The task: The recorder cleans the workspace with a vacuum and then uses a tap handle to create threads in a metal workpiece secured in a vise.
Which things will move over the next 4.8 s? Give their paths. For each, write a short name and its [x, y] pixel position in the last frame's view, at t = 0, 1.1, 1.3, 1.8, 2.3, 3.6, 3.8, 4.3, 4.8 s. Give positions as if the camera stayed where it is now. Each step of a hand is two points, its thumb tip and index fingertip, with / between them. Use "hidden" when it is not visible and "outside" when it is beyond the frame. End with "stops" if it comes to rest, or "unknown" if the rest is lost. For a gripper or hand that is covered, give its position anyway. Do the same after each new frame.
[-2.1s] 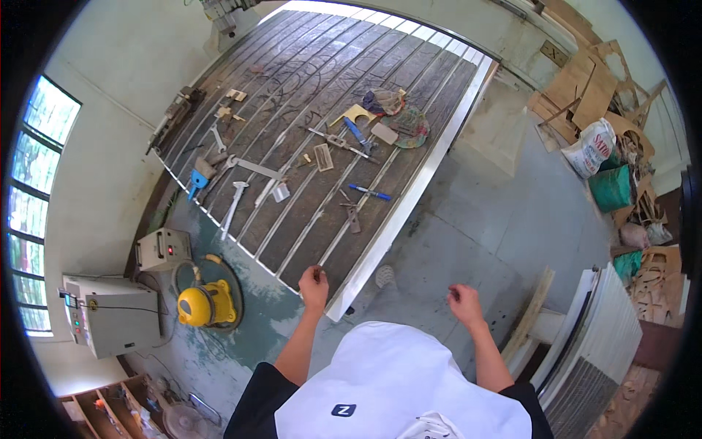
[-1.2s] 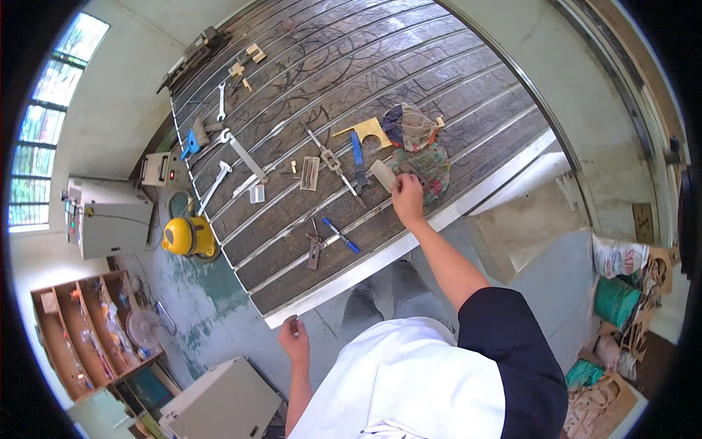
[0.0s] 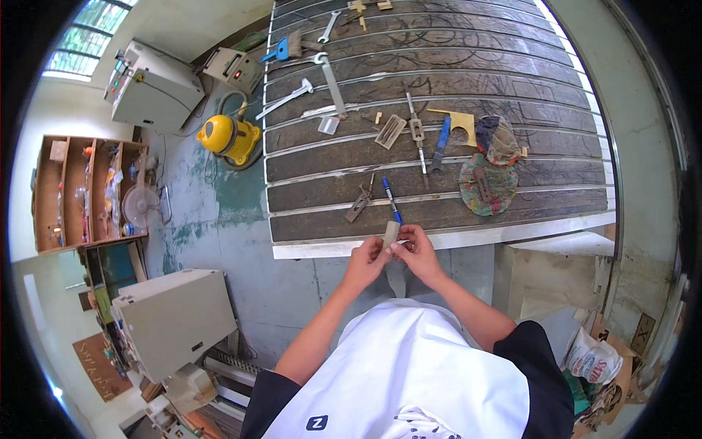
small translucent plastic case: [391, 235] [391, 250] [399, 250] [453, 214] [445, 215] [445, 215] hidden hidden hidden
left hand: [388, 248]/[383, 247] [390, 269]/[388, 249] [391, 268]/[388, 247] [335, 281]/[330, 275] [331, 337]/[331, 338] [304, 360]/[306, 359] [306, 360]/[308, 359] [305, 360]/[309, 359] [227, 362]/[230, 364]
right hand: [393, 245]/[401, 230] [402, 256]/[397, 229] [411, 251]/[408, 231] [463, 212]/[469, 198] [422, 166]/[429, 162] [296, 260]/[302, 251] [286, 261]/[289, 254] [217, 274]/[217, 269] [168, 297]/[168, 294]

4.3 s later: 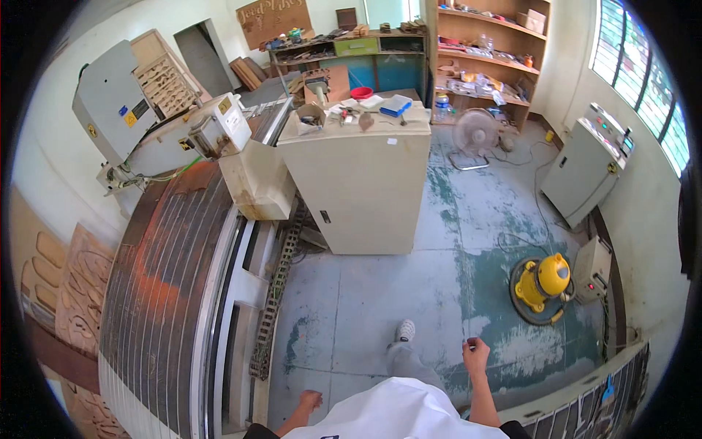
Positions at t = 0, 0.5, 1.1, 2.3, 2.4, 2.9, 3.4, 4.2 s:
left hand: [322, 393]/[321, 395] [319, 297]/[315, 297] [299, 144]/[301, 131] [304, 152]/[296, 142] [305, 150]/[297, 140] [308, 149]/[299, 140] [308, 149]/[301, 138] [369, 139]/[372, 134]
right hand: [466, 344]/[469, 341] [438, 241]/[440, 241] [347, 139]/[345, 132] [348, 128]/[344, 120] [353, 121]/[351, 115] [353, 122]/[353, 118] [354, 122]/[357, 122] [380, 134]/[382, 132]

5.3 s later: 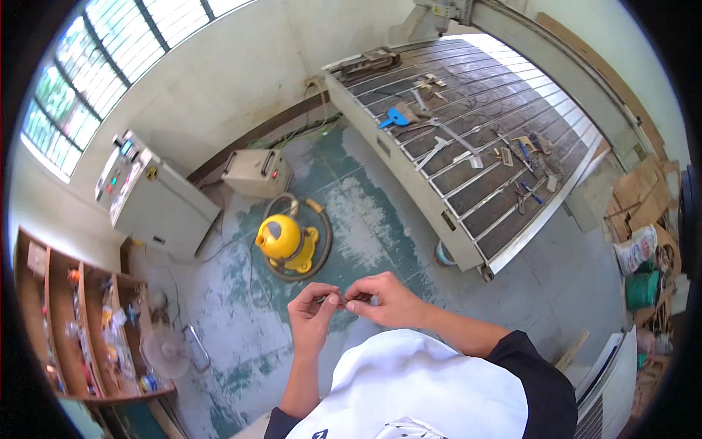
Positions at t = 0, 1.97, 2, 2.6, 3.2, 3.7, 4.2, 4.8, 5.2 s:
metal tap wrench: [516, 151] [471, 136] [458, 132] [304, 124] [265, 150] [265, 156] [260, 151] stops
small threading tap bit: [341, 301] [402, 123] [403, 121] hidden hidden hidden [251, 160] stops
left hand: [334, 296]/[334, 292] [399, 119]/[401, 122] [400, 117]/[402, 120] [295, 128]/[296, 123] [257, 157]/[256, 152] [255, 163]/[256, 159] [254, 160]/[250, 160] stops
right hand: [353, 305]/[349, 298] [469, 132]/[476, 127] [458, 129]/[464, 123] [333, 135]/[335, 132] [296, 156]/[303, 154] [289, 163]/[295, 158] [282, 157]/[280, 150] [280, 156]/[290, 152] [279, 155]/[288, 152]

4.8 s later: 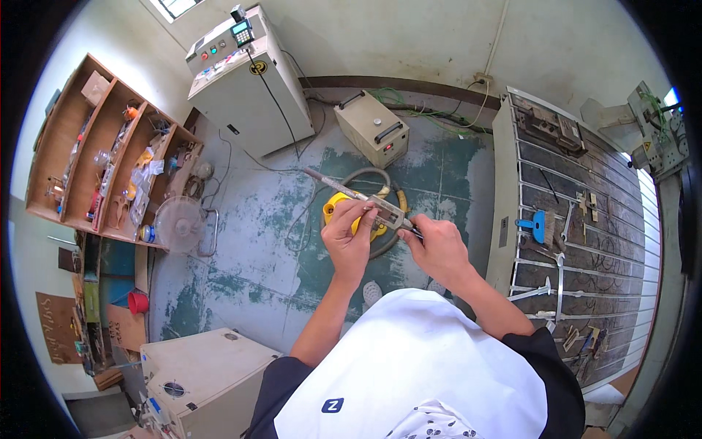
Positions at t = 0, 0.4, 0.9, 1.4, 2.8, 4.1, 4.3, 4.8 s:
metal tap wrench: [387, 213] [385, 214] [382, 214] [373, 209] [361, 215] [344, 189] [373, 166] [472, 90]
small threading tap bit: [372, 211] [371, 211] [371, 213] [364, 211] [362, 217] hidden hidden [484, 96]
left hand: [373, 212]/[370, 204] [371, 215]/[368, 207] [370, 217]/[369, 208] [360, 214]/[359, 208] [367, 216]/[363, 204] [350, 194]/[348, 180] [375, 168]/[375, 156] [474, 101]/[474, 94]
right hand: [404, 233]/[418, 233] [403, 233]/[417, 233] [402, 235]/[414, 234] [406, 236]/[410, 232] [404, 234]/[411, 232] [378, 215]/[380, 235] [397, 196]/[395, 219] [481, 127]/[480, 134]

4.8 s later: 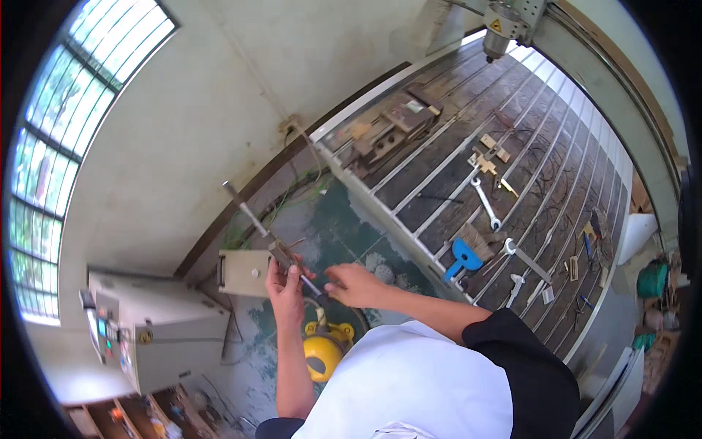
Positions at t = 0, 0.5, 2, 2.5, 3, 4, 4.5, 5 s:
metal tap wrench: [282, 255] [405, 146] [436, 106] [438, 106] [438, 106] [437, 104] [443, 112] [448, 113]
left hand: [296, 269]/[288, 252] [383, 149]/[393, 130] [409, 90]/[413, 88] [412, 88]/[414, 87] [409, 75]/[410, 81] [415, 75]/[414, 80] [383, 85]/[384, 84] [389, 119]/[393, 116]
right hand: [329, 283]/[335, 287] [425, 161]/[435, 158] [449, 120]/[455, 121] [458, 124]/[462, 128] [457, 127]/[463, 137] [438, 117]/[445, 116] [441, 117]/[446, 115] [444, 119]/[449, 119]

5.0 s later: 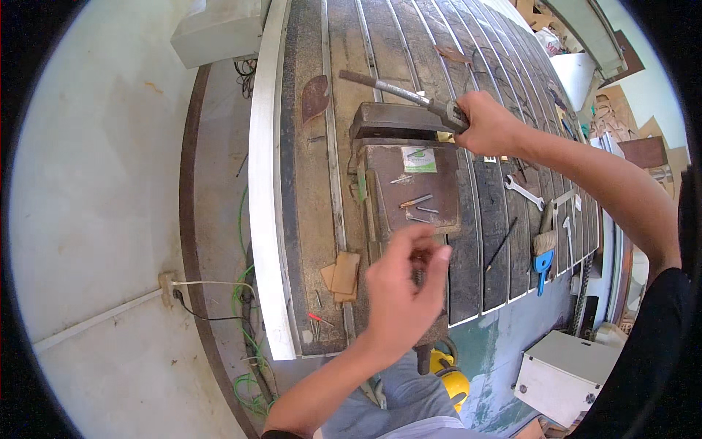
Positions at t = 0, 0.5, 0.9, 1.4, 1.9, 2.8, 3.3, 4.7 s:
metal tap wrench: [455, 116] [461, 112] [462, 110] [464, 105] [466, 109] [472, 114] [476, 115] [472, 130]
left hand: [439, 249]/[425, 227] [518, 241]/[509, 222] [519, 222]/[504, 201] [515, 195]/[506, 195] [510, 196]/[506, 196] [506, 201]/[503, 198] [499, 208]/[493, 202] [421, 241]/[384, 186]
right hand: [461, 134]/[465, 127] [464, 133]/[468, 130] [464, 131]/[468, 132] [459, 132]/[464, 133] [458, 128]/[469, 130] [479, 135]/[478, 127] [481, 133]/[479, 127] [474, 135]/[472, 127]

